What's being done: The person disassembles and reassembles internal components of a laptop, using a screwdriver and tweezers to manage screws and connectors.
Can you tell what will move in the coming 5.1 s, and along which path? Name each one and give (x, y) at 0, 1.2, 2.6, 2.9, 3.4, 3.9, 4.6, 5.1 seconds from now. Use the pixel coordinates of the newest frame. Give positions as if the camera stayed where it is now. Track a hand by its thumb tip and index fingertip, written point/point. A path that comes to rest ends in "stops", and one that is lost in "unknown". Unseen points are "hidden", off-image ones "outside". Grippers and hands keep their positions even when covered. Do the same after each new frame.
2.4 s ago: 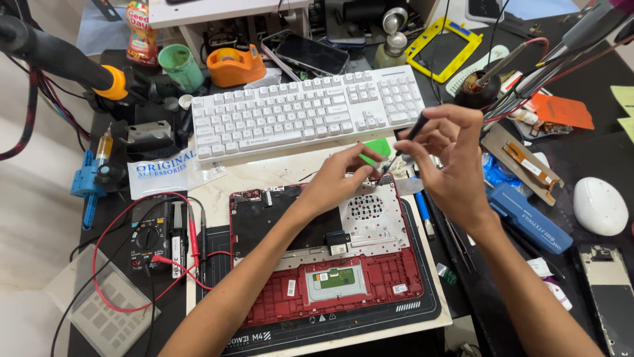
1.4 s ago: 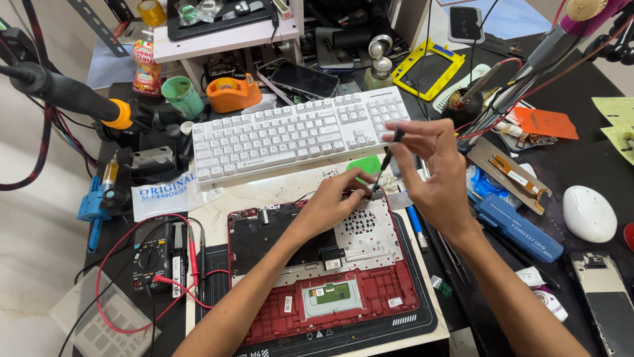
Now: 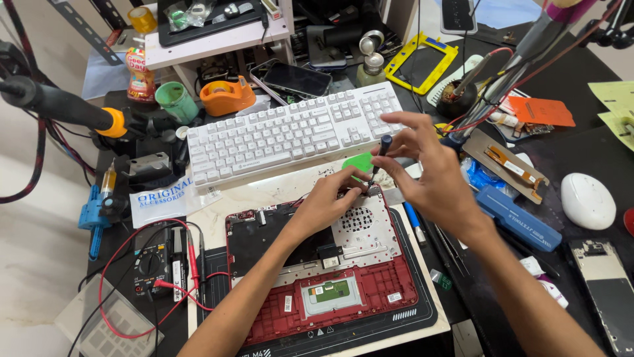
dark blue precision screwdriver: (377, 163) (536, 161) (532, 165) (533, 164) (499, 141) (383, 169) (384, 172) (384, 176)
left hand: (359, 190)/(368, 179) (450, 187)/(460, 182) (455, 189)/(459, 185) (468, 188)/(465, 181) (394, 195)/(385, 198) (303, 209)/(307, 211) (302, 214)/(307, 218) (302, 214)/(307, 222)
right hand: (378, 163)/(389, 120) (551, 159)/(542, 147) (543, 152)/(541, 144) (548, 152)/(544, 144) (522, 137)/(520, 121) (401, 164)/(402, 152) (405, 167)/(404, 154) (403, 169)/(405, 158)

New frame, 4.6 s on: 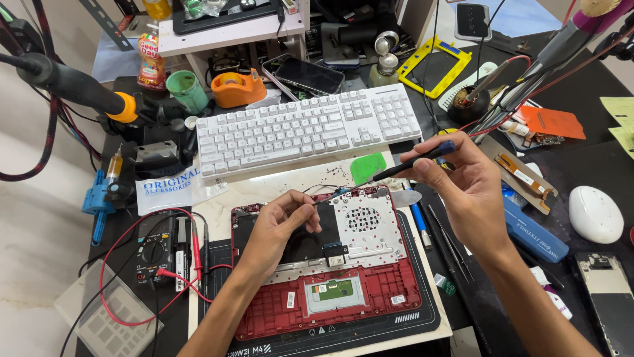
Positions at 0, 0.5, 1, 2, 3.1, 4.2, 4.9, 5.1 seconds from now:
dark blue precision screwdriver: (398, 169) (397, 172) (399, 175) (338, 179) (207, 196) (214, 189) (219, 191) (214, 188)
left hand: (310, 207)/(314, 212) (311, 207)/(314, 215) (314, 209)/(317, 216) (236, 180)/(230, 179) (236, 218)/(234, 213) (247, 218)/(239, 203) (249, 220)/(238, 208) (248, 220)/(240, 210)
right hand: (420, 164)/(420, 151) (418, 166)/(421, 156) (413, 171)/(421, 158) (352, 168)/(378, 126) (218, 185)/(207, 159) (208, 182)/(211, 157) stops

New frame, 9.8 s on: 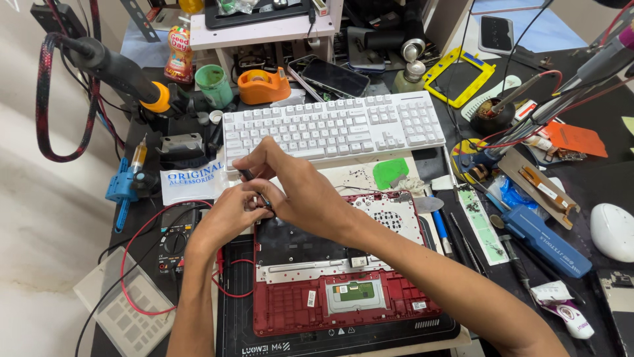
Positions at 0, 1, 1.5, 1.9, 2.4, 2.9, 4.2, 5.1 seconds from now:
dark blue precision screwdriver: (257, 190) (272, 195) (440, 175) (519, 171) (518, 163) (534, 164) (565, 208) hidden
left hand: (271, 213)/(263, 207) (272, 215)/(265, 207) (272, 216)/(269, 211) (279, 207)/(276, 203) (304, 206)/(297, 202) (300, 206)/(294, 201) (310, 208)/(307, 194) (334, 225)/(314, 194)
right hand: (252, 183)/(253, 163) (267, 199)/(257, 169) (409, 174)/(412, 152) (496, 155)/(504, 143) (505, 148)/(516, 137) (529, 148)/(545, 131) (528, 175)/(540, 145) (549, 268)/(546, 235)

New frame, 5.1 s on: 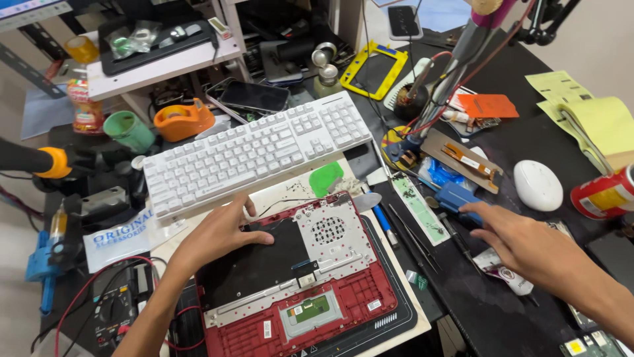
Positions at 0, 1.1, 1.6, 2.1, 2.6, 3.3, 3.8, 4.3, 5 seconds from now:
red laptop palmrest chassis: (292, 278) (300, 241) (330, 252) (303, 251) (296, 245) (291, 241) stops
black tweezers: (413, 237) (413, 237) (413, 237) (413, 237) (413, 237) (413, 237) (413, 237) (413, 237) (335, 289)
left hand: (271, 243)/(249, 215) (216, 235)/(222, 236) (302, 315)/(290, 298) (325, 334)/(343, 306) (330, 326)/(335, 298) (318, 315)/(330, 291) (315, 302)/(332, 278) (322, 317)/(327, 281) (231, 336)/(232, 320)
right hand: (472, 235)/(465, 205) (392, 296)/(374, 265) (339, 198)/(334, 190) (256, 214)/(260, 194) (255, 212)/(252, 189) (270, 209)/(257, 191) (406, 207)/(405, 198) (401, 253)/(412, 225) (317, 304)/(314, 287)

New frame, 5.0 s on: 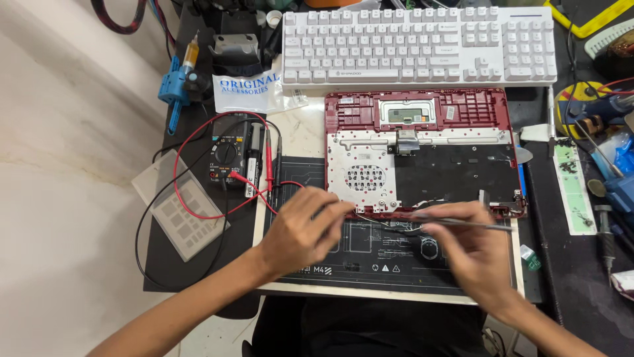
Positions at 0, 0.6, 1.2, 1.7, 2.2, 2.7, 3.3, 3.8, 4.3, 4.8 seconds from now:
black tweezers: (458, 223) (424, 226) (409, 238) (400, 232) (401, 234) (413, 219) (408, 234) (407, 226) (408, 220) (407, 219)
left hand: (339, 221)/(348, 206) (333, 216)/(336, 213) (335, 219)/(348, 211) (333, 222)/(350, 213) (329, 223)/(348, 217) (328, 217)/(338, 216) (329, 220)/(346, 215) (331, 220)/(348, 212) stops
right hand: (430, 229)/(434, 212) (405, 232)/(408, 218) (394, 243)/(389, 229) (389, 241)/(382, 230) (390, 238)/(385, 233) (400, 226)/(402, 215) (387, 237)/(389, 223) (393, 231)/(396, 218) (395, 228)/(397, 212) (391, 224)/(397, 213)

